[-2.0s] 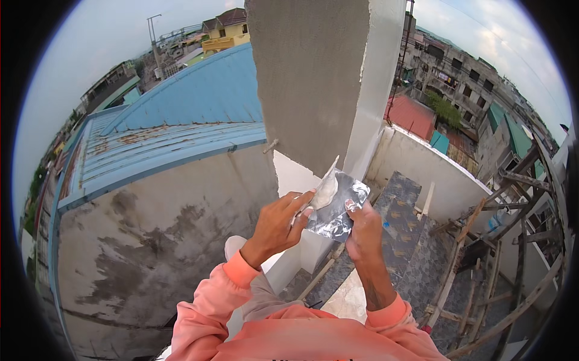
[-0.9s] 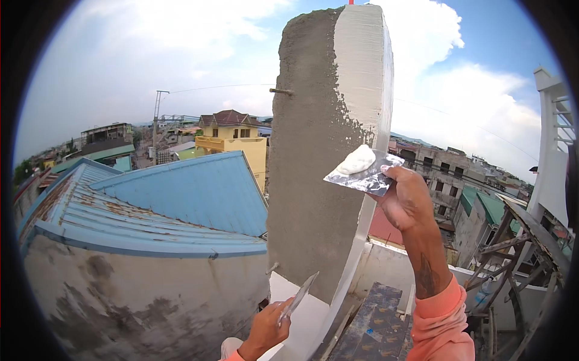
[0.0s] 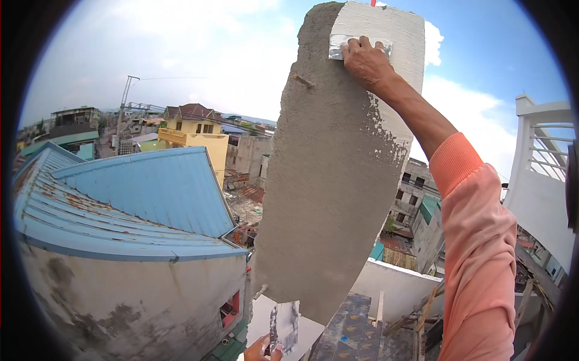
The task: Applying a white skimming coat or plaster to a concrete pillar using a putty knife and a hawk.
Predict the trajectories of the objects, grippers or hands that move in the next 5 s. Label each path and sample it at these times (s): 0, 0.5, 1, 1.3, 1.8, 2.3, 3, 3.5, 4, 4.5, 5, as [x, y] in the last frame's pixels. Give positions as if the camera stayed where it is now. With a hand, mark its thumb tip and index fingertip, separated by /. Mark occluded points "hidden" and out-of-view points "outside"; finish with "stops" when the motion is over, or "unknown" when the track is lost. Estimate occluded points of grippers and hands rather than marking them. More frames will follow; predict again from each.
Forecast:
steel putty blade with a rounded corner: [284, 328] [275, 324] [269, 321] [273, 317] [269, 308] [286, 322] [278, 320] [283, 316] [292, 317] [291, 314] [328, 310]
rectangular steel putty blade: [359, 48] [354, 118] [345, 162] [395, 7] [373, 32] [361, 114] [376, 71] [384, 40] [383, 129] [374, 216] [370, 283]
left hand: [278, 348]/[274, 333] [266, 344]/[263, 331] [252, 335]/[255, 325] [256, 330]/[261, 322] [254, 323]/[258, 316] [271, 337]/[271, 327] [262, 337]/[262, 328] [266, 332]/[267, 324] [268, 324]/[276, 318] [267, 318]/[273, 308] [313, 308]/[321, 303]
right hand: [353, 58]/[351, 47] [342, 137]/[346, 122] [342, 177]/[337, 154] [404, 22]/[402, 12] [380, 46]/[367, 31] [358, 126]/[353, 107] [377, 86]/[372, 64] [395, 51]/[381, 37] [384, 142]/[376, 121] [378, 233]/[369, 210] [380, 309]/[378, 286]

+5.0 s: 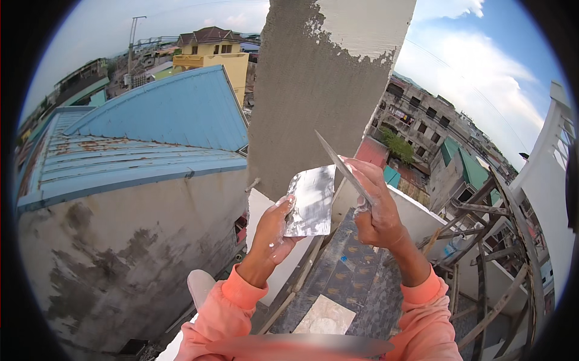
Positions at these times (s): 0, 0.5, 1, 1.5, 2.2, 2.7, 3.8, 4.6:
steel putty blade with a rounded corner: [308, 202] [315, 213] [309, 184] [332, 182] [267, 192] [255, 201] [268, 214] [272, 236]
rectangular steel putty blade: [345, 168] [347, 223] [355, 236] [338, 214] [321, 129] outside outside [346, 28]
left hand: [292, 197]/[302, 194] [300, 205]/[308, 203] [291, 191]/[290, 182] [312, 212]/[319, 195] [258, 211]/[256, 202] [245, 211]/[246, 204] [251, 222]/[257, 218] [256, 241]/[261, 239]
right hand: [358, 207]/[350, 168] [364, 239]/[346, 225] [366, 245]/[360, 241] [343, 223]/[335, 214] [340, 133]/[333, 117] unknown

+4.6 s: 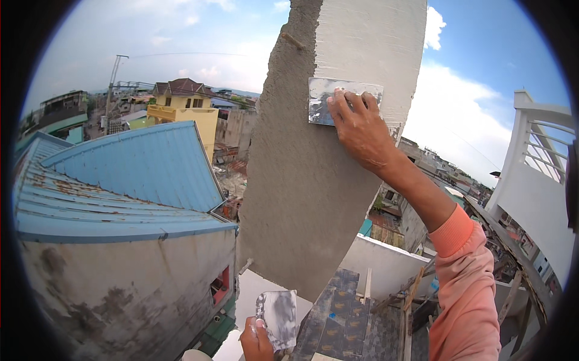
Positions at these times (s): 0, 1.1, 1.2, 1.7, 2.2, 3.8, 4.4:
steel putty blade with a rounded corner: [276, 319] [278, 325] [280, 327] [282, 331] [291, 331] [311, 330] [343, 358]
rectangular steel putty blade: [345, 102] [375, 77] [369, 104] [353, 210] [384, 136] [372, 301] outside
left hand: [260, 327]/[265, 324] [256, 328]/[262, 336] [258, 329]/[265, 337] [259, 333]/[268, 337] [266, 330]/[275, 326] [295, 329]/[303, 326] [336, 349]/[339, 352]
right hand: [345, 119]/[335, 97] [374, 90]/[367, 69] [367, 118]/[360, 97] [358, 229]/[350, 210] [392, 158]/[381, 135] [378, 326]/[374, 301] outside

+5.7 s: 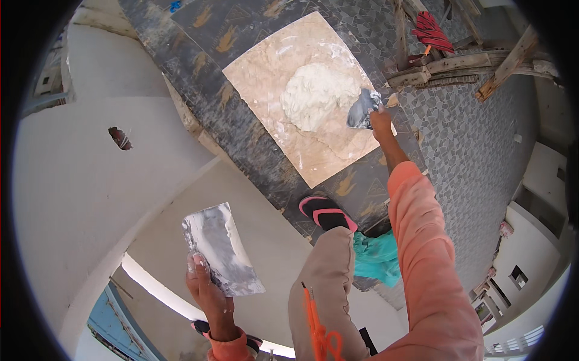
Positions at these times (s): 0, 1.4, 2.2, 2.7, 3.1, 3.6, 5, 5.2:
steel putty blade with a rounded corner: [222, 250] [280, 254] hidden hidden hidden hidden hidden hidden
rectangular steel putty blade: [365, 109] [441, 125] hidden hidden hidden hidden hidden hidden
left hand: [193, 258]/[201, 246] [211, 278]/[234, 240] unknown
right hand: [368, 110]/[368, 106] [455, 140]/[449, 107] unknown

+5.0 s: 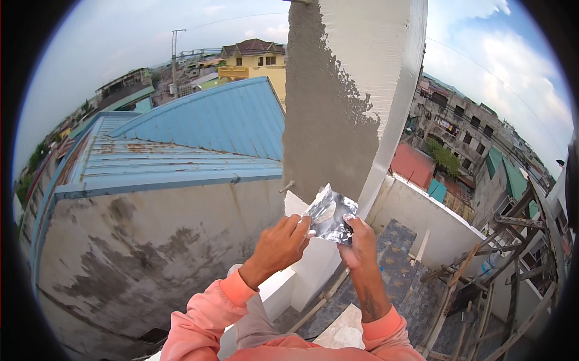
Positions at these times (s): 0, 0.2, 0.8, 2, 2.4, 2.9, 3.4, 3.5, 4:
steel putty blade with a rounded corner: [315, 204] [312, 210] [298, 224] [297, 229] [300, 241] [290, 239] [288, 221] [285, 218] [279, 206]
rectangular steel putty blade: [333, 218] [333, 219] [349, 182] outside outside [338, 60] outside outside hidden
left hand: [309, 238]/[308, 219] [303, 241]/[304, 224] [288, 241]/[289, 230] [288, 239]/[291, 232] [292, 250]/[294, 242] [282, 246]/[282, 237] [278, 226]/[281, 219] [276, 225]/[279, 218] [270, 214]/[272, 207]
right hand: [348, 216]/[343, 211] [347, 217]/[340, 212] [371, 182]/[362, 172] outside [348, 5]/outside [341, 69]/[335, 53] outside outside outside

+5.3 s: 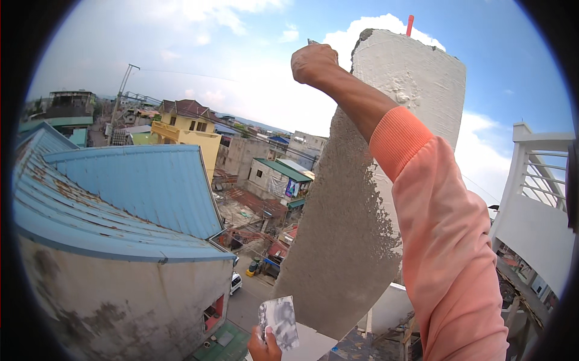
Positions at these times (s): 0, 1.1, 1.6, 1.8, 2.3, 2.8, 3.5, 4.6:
steel putty blade with a rounded corner: [279, 324] [280, 319] [300, 334] [307, 333] [305, 339] [308, 341] [304, 342] [317, 344]
rectangular steel putty blade: [312, 42] [372, 25] [392, 91] [395, 120] [367, 197] [359, 127] [378, 174] [389, 149]
left hand: [272, 333]/[267, 323] [269, 331]/[265, 320] [292, 338]/[290, 339] [297, 337]/[295, 343] [294, 343]/[293, 346] [296, 344]/[296, 348] [291, 347]/[291, 351] [306, 348]/[304, 352]
right hand: [315, 64]/[320, 63] [380, 33]/[371, 26] [417, 99]/[401, 89] [408, 133]/[404, 126] [365, 211]/[366, 199] [349, 146]/[348, 132] [373, 190]/[374, 175] [386, 162]/[385, 151]

